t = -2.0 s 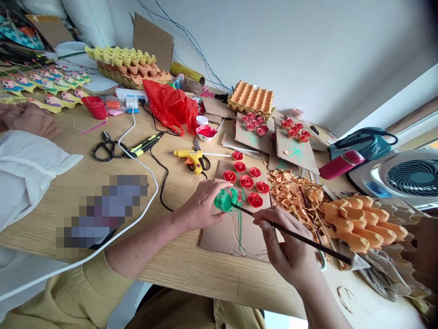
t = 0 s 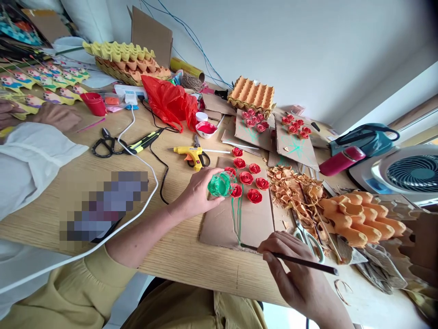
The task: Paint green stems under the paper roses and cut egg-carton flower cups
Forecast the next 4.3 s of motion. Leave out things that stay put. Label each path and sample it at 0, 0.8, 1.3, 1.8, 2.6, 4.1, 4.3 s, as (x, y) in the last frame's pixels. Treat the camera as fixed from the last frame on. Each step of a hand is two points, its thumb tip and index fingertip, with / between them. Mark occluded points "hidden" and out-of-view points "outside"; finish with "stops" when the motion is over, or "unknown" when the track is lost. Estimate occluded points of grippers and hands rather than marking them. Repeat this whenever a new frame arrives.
small cup of green paint: (219, 185) (226, 198) (224, 193) (222, 190) (222, 190) (228, 201) (226, 196)
long dark paintbrush: (289, 259) (283, 226) (345, 231) (281, 236) (283, 250) (301, 231) (310, 197)
left hand: (221, 196)/(225, 172) (224, 210)/(237, 186) (224, 204)/(233, 181) (223, 201)/(230, 177) (223, 202)/(231, 177) (225, 212)/(238, 189) (224, 206)/(234, 184)
right hand: (268, 253)/(263, 260) (257, 218)/(250, 216) (311, 218)/(301, 214) (267, 227)/(261, 226) (268, 240)/(260, 241) (276, 225)/(268, 222) (295, 193)/(288, 192)

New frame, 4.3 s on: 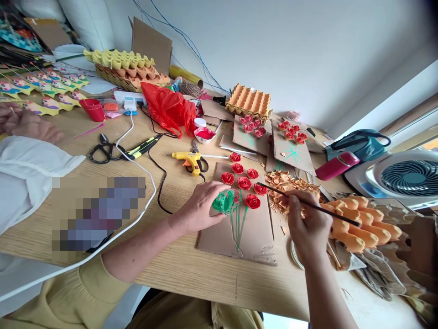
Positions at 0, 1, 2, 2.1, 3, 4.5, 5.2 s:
small cup of green paint: (224, 202) (223, 201) (222, 197) (222, 197) (226, 205) (219, 194) (226, 206)
long dark paintbrush: (308, 204) (273, 187) (263, 220) (267, 228) (279, 237) (292, 254) (289, 250)
left hand: (223, 212)/(233, 190) (223, 211)/(232, 189) (223, 208)/(230, 184) (223, 209)/(230, 185) (225, 218)/(237, 193) (221, 204)/(226, 180) (226, 219)/(237, 194)
right hand: (293, 199)/(286, 198) (265, 184)/(261, 191) (254, 219)/(255, 235) (256, 227)/(257, 245) (259, 232)/(252, 233) (280, 253)/(271, 252) (269, 240)/(258, 238)

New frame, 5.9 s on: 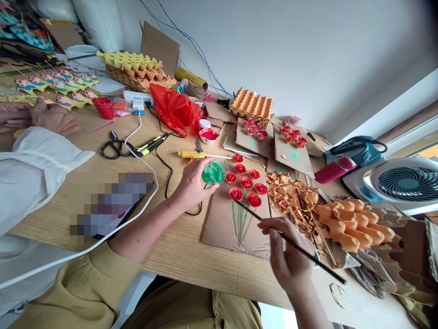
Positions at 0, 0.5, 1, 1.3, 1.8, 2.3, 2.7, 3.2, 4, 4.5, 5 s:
small cup of green paint: (213, 174) (211, 173) (213, 175) (214, 176) (216, 180) (225, 193) (227, 196) (221, 187) stops
long dark paintbrush: (289, 240) (233, 218) (234, 222) (250, 243) (289, 274) (293, 242) (275, 225) (297, 240) (277, 249) (297, 277) (284, 237)
left hand: (216, 184)/(216, 161) (216, 183)/(215, 160) (218, 185)/(217, 162) (217, 185)/(218, 163) (220, 189)/(221, 167) (228, 205)/(234, 181) (229, 210)/(237, 184) (223, 197)/(228, 175) stops
right hand: (270, 231)/(261, 227) (228, 207)/(224, 203) (230, 214)/(225, 213) (242, 239)/(236, 239) (273, 267)/(264, 272) (270, 228)/(256, 224) (255, 219)/(247, 218) (278, 232)/(268, 230) (264, 243)/(256, 245) (277, 267)/(267, 271) (272, 234)/(263, 234)

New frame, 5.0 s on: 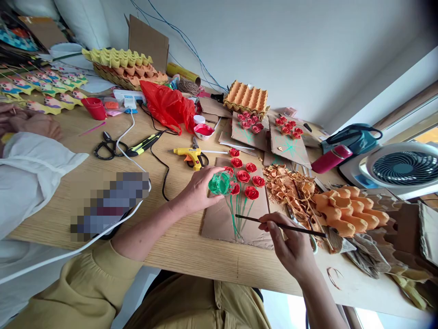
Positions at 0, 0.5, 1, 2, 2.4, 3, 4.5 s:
small cup of green paint: (219, 184) (217, 179) (217, 180) (220, 185) (226, 194) (225, 191) (223, 192)
long dark paintbrush: (281, 226) (252, 203) (269, 216) (334, 226) (308, 215) (270, 203) (282, 206)
left hand: (220, 194)/(226, 171) (219, 190)/(222, 167) (219, 191)/(223, 168) (224, 196)/(227, 172) (227, 207)/(234, 181) (226, 204)/(231, 180) (224, 203)/(232, 180)
right hand: (268, 224)/(260, 224) (244, 203)/(238, 205) (259, 215)/(254, 224) (301, 215)/(292, 209) (281, 211)/(274, 206) (252, 203)/(247, 203) (271, 207)/(268, 210)

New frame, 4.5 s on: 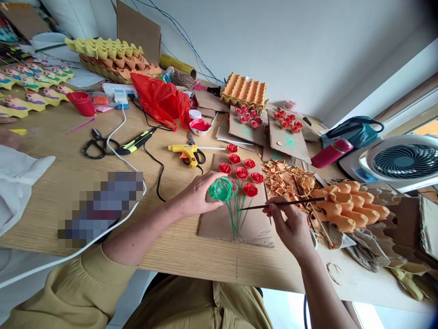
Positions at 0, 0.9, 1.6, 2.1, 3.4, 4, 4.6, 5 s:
long dark paintbrush: (282, 204) (279, 222) (327, 231) (295, 217) (298, 212) (276, 213) (332, 230) (284, 211)
left hand: (221, 202)/(229, 178) (222, 201)/(229, 178) (224, 205)/(232, 179) (228, 210)/(236, 183) (222, 204)/(231, 180) (223, 203)/(231, 179) (225, 205)/(233, 180) (226, 209)/(236, 183)
right hand: (271, 205)/(267, 208) (268, 222)/(263, 226) (275, 217)/(267, 214) (258, 210)/(253, 210) (285, 210)/(281, 212) (264, 214)/(261, 219) (280, 213)/(272, 211) (253, 207)/(248, 208)

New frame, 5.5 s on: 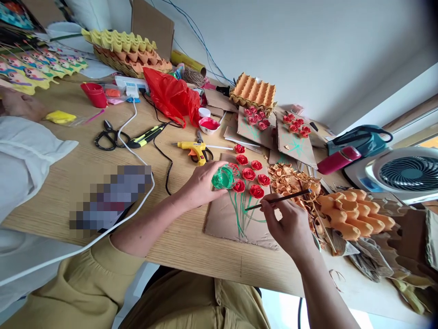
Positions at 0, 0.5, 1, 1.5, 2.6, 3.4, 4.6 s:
small cup of green paint: (222, 179) (216, 167) (211, 160) (221, 175) (218, 171) (218, 171) (224, 182)
long dark paintbrush: (277, 200) (249, 183) (234, 176) (291, 182) (273, 192) (243, 185) (334, 213)
left hand: (225, 189)/(229, 166) (220, 178)/(220, 153) (215, 170)/(210, 145) (224, 185)/(228, 160) (221, 182)/(221, 157) (223, 180)/(222, 156) (225, 192)/(232, 168)
right hand: (264, 203)/(262, 209) (242, 189)/(245, 197) (226, 183)/(226, 188) (259, 179)/(254, 179) (259, 196)/(256, 199) (232, 188)/(229, 192) (291, 203)/(285, 202)

